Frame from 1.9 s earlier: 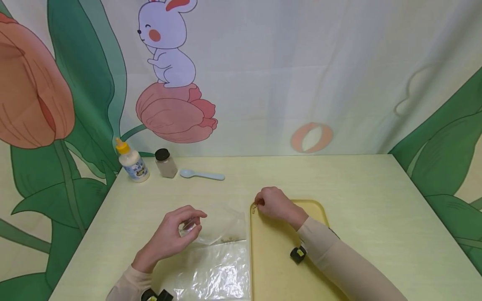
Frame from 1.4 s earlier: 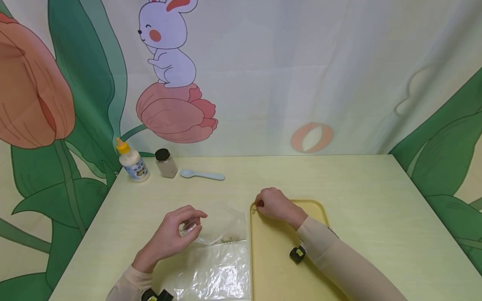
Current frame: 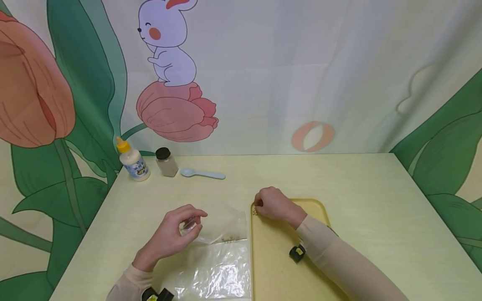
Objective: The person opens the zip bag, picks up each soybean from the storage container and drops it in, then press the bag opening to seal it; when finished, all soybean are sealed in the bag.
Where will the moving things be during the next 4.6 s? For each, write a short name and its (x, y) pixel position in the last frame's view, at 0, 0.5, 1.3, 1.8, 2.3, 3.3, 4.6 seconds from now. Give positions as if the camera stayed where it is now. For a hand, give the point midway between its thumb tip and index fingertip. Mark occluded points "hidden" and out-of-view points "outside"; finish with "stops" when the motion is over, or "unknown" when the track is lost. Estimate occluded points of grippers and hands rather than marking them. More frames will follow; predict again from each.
soybean: hidden (256, 205) (255, 197) (251, 196) (240, 198) (227, 220) hidden
right hand: (255, 203) (256, 200) (256, 196) (252, 193) (243, 196) (228, 205) (244, 197)

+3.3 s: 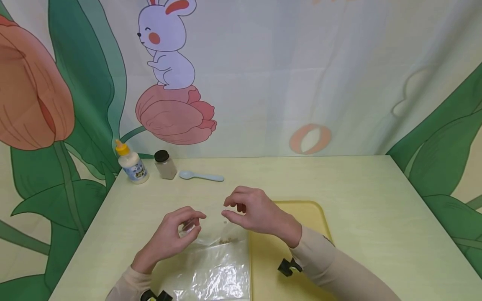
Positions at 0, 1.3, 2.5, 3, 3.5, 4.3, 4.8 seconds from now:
right hand: (226, 207) (242, 199) (252, 207) (254, 210) (255, 209) (256, 207) (256, 203)

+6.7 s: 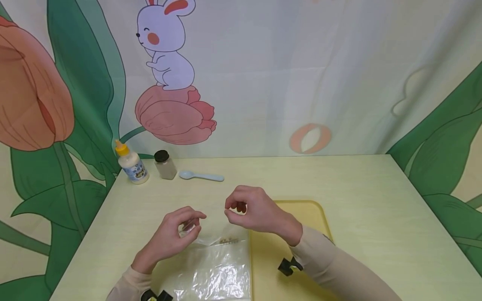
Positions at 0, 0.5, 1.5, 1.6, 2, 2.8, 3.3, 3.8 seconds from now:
right hand: (229, 207) (229, 205) (242, 198) (243, 197) (246, 198) (250, 200) stops

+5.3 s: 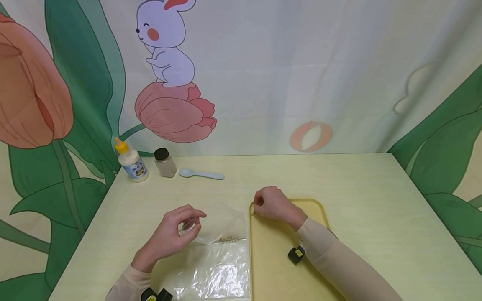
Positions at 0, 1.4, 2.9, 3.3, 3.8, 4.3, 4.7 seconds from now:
right hand: (254, 202) (251, 195) (227, 206) (233, 202) (241, 198) (248, 200) (252, 203)

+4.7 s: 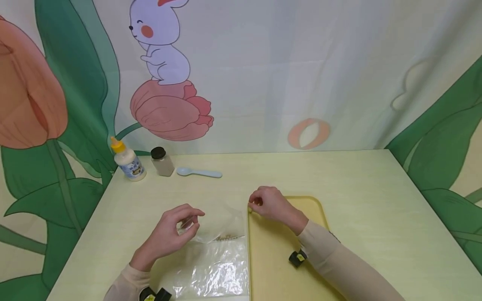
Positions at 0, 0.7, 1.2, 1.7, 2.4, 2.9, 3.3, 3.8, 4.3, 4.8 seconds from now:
soybean: (250, 211) (250, 211) (250, 211) (251, 209) (252, 201) (248, 198) (240, 197) (232, 201) (223, 203) hidden
right hand: (250, 201) (251, 205) (251, 205) (251, 204) (253, 198) (248, 196) (242, 196) (235, 199) (227, 202) (222, 201)

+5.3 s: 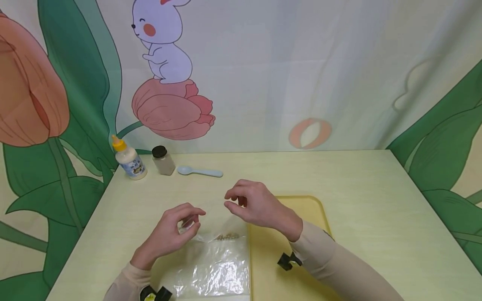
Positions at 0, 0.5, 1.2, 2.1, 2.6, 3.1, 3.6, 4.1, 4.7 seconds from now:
soybean: (252, 211) (252, 211) (252, 211) (252, 211) (252, 211) (251, 210) (252, 211) (252, 208) (253, 201)
right hand: (228, 199) (233, 196) (244, 196) (249, 202) (251, 204) (250, 206) (252, 207) (252, 204) (253, 199)

